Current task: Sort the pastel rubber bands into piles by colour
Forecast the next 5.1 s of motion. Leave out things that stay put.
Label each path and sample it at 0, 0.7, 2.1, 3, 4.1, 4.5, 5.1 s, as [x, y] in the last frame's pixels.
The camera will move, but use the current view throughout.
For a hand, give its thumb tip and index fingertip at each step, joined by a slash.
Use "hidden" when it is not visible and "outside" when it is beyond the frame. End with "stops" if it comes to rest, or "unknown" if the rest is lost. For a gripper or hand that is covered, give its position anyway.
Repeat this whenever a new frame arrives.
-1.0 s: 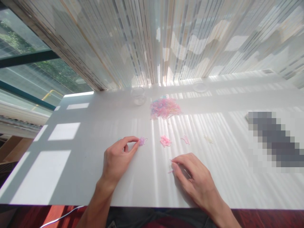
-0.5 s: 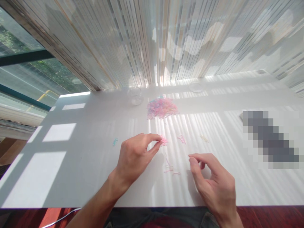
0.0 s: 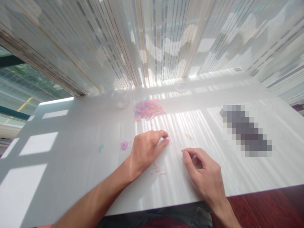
light pink rubber band: hidden hidden [154, 173] [168, 142] hidden hidden hidden
light pink rubber band: [163, 174] [163, 174] [163, 174] [163, 174] hidden hidden [156, 174]
left hand: [165, 139]/[165, 138] [149, 172]/[150, 167] [145, 175]/[147, 173] [145, 172]/[148, 171] [151, 179]/[152, 173] [148, 179]/[151, 178] [148, 179]/[151, 177]
right hand: [186, 152]/[183, 155] [174, 160]/[173, 161] [159, 174]/[157, 174] [171, 144]/[171, 143] [163, 176]/[161, 181] [159, 179]/[158, 174] [161, 177]/[158, 178]

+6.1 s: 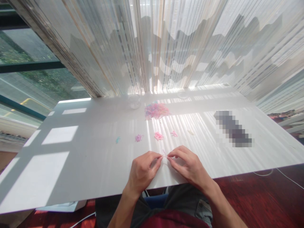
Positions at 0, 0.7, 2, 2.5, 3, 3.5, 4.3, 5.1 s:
light pink rubber band: [166, 157] [171, 144] [176, 134] [175, 134] hidden hidden hidden hidden
yellow rubber band: [167, 157] [167, 157] [167, 157] [167, 157] [167, 157] [166, 158] [165, 157] [193, 134]
right hand: [171, 158]/[168, 159] [174, 145]/[172, 145] [179, 134]/[178, 135] [180, 140]/[179, 138] [172, 157]/[170, 159] [171, 158]/[168, 160] [170, 158]/[168, 160] [195, 134]/[194, 135]

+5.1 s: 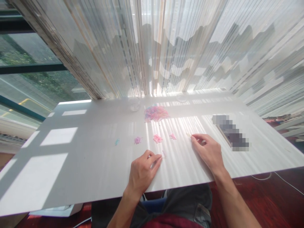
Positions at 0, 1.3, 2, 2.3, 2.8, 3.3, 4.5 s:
light pink rubber band: hidden hidden hidden [163, 152] [161, 158] [161, 157] [175, 138]
right hand: [193, 137]/[192, 138] [166, 159]/[164, 158] [169, 155]/[168, 154] [168, 155]/[167, 158] [167, 158]/[164, 161] [164, 159]/[163, 158] [178, 139]/[177, 140]

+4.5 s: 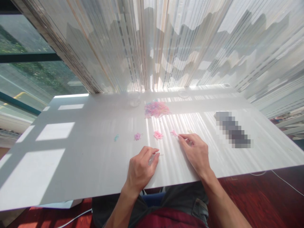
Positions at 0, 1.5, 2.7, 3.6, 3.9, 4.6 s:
purple rubber band: hidden hidden [160, 151] [138, 138] stops
left hand: [156, 154]/[158, 152] [156, 154]/[159, 151] [156, 154]/[159, 149] [134, 142]/[136, 139] [135, 142]/[136, 139] [155, 155]/[157, 156]
right hand: [180, 136]/[179, 137] [166, 137]/[164, 138] [166, 153]/[163, 152] [168, 152]/[165, 153] [168, 152]/[165, 154] [165, 155]/[163, 157]

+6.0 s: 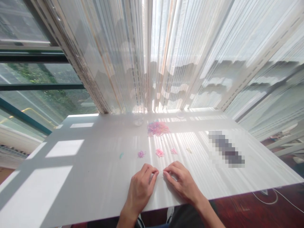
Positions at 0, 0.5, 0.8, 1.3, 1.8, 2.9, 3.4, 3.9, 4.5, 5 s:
bunch of mixed pastel rubber bands: [159, 127] [159, 127] [159, 127] [159, 127] [159, 127] [159, 127] [159, 127] [160, 126] [161, 127] [163, 120]
yellow rubber band: [162, 173] [192, 151] [190, 151] hidden hidden hidden hidden hidden hidden hidden
left hand: [155, 172]/[157, 175] [155, 173]/[158, 173] [155, 173]/[158, 174] [155, 173]/[158, 176] [155, 155]/[157, 154] [157, 130]/[157, 126] [160, 121]/[159, 117] [164, 124]/[163, 121] [164, 126]/[164, 123] [163, 121]/[164, 122]
right hand: [166, 172]/[163, 175] [194, 151]/[193, 152] [191, 151]/[191, 152] [189, 149]/[187, 149] [179, 128]/[178, 131] stops

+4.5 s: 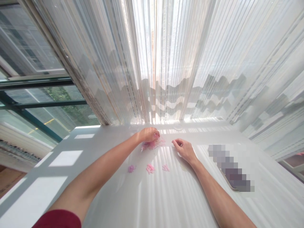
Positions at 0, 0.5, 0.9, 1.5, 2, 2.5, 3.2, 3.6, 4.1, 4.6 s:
bunch of mixed pastel rubber bands: [155, 139] [155, 133] [154, 137] [154, 139] [153, 134] [153, 133] [155, 144] [153, 164] [149, 198] [148, 198]
left hand: [159, 139]/[159, 136] [156, 134]/[158, 135] [154, 138]/[156, 137] [157, 141]/[158, 136] [151, 134]/[155, 136] [151, 133]/[155, 135] [153, 146]/[157, 149] [154, 188]/[152, 193] [149, 199]/[153, 196] [145, 202]/[145, 190]
right hand: [173, 141]/[172, 145] [173, 142]/[172, 146] [173, 142]/[172, 146] [173, 142]/[172, 146] [173, 142]/[172, 146] [173, 142]/[172, 146] [173, 142]/[172, 146] [172, 143]/[172, 146] [173, 143]/[172, 147] [163, 171]/[161, 171]

